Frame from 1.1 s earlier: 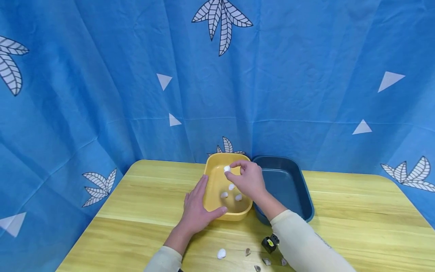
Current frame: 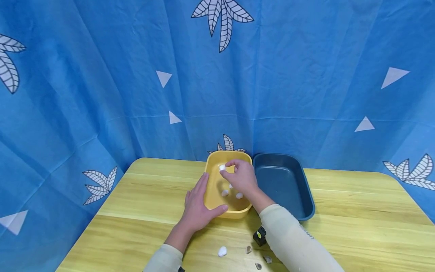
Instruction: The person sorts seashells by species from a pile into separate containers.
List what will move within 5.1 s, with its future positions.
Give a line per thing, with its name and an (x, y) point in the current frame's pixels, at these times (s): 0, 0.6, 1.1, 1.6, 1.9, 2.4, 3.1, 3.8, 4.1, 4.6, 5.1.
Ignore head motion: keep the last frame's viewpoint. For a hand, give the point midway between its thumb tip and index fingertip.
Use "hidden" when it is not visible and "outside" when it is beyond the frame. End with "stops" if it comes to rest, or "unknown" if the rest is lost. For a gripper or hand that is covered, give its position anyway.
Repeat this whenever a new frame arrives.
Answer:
white seashell: (222, 168) (225, 186) stops
white seashell: (222, 252) (222, 252) (222, 252) (222, 252) (222, 252) (222, 252) (222, 252) (223, 252) (222, 255) (220, 255) (222, 236)
right hand: (224, 168) (225, 167) (228, 172) (229, 187) (227, 205) (226, 235) (223, 253) (223, 252) (223, 254) (221, 254) (224, 236)

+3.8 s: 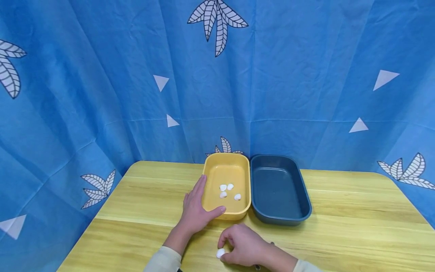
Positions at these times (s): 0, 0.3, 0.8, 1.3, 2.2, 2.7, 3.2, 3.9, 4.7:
white seashell: (221, 253) (220, 256) (218, 256) (220, 237) (232, 186) (234, 173) (240, 173) (240, 176) (240, 189)
right hand: (221, 253) (222, 255) (219, 255) (222, 237) (234, 186) (236, 174) (242, 173) (241, 175) (245, 176)

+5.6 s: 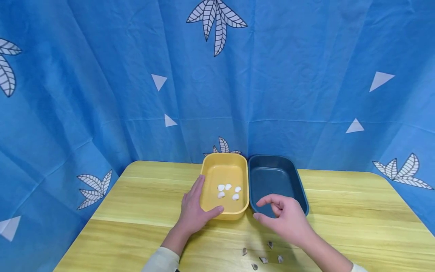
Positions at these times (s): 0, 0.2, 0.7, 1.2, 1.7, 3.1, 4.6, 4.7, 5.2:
right hand: (256, 210) (261, 219) (271, 234) (272, 240) (271, 244) (270, 244) (271, 246) (272, 246) (275, 246)

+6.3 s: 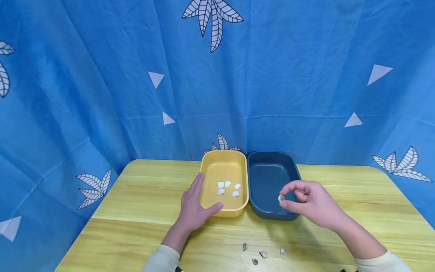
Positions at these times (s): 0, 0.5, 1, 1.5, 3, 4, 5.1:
small brown-gray seashell: (281, 198) (283, 176) (277, 166) (276, 167) (273, 174) stops
right hand: (281, 199) (281, 176) (276, 166) (275, 167) (286, 187) (287, 233) (281, 248)

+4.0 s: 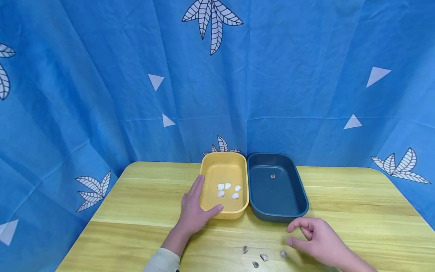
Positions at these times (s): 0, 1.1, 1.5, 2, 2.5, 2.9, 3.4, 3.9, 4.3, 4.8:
right hand: (287, 235) (281, 250) (281, 252) (281, 253) (283, 253) stops

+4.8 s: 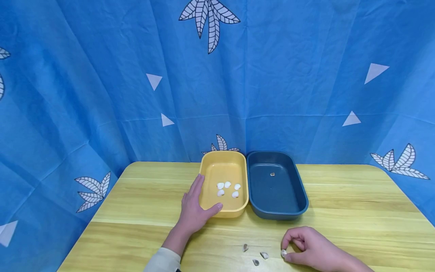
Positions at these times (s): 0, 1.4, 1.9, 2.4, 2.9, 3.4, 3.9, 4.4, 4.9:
small gray-white seashell: (283, 252) (275, 187) (274, 167) (274, 168) (274, 177) (274, 186) stops
right hand: (284, 252) (277, 188) (275, 168) (274, 168) (274, 168) (275, 168) (276, 176) (272, 194) (268, 221)

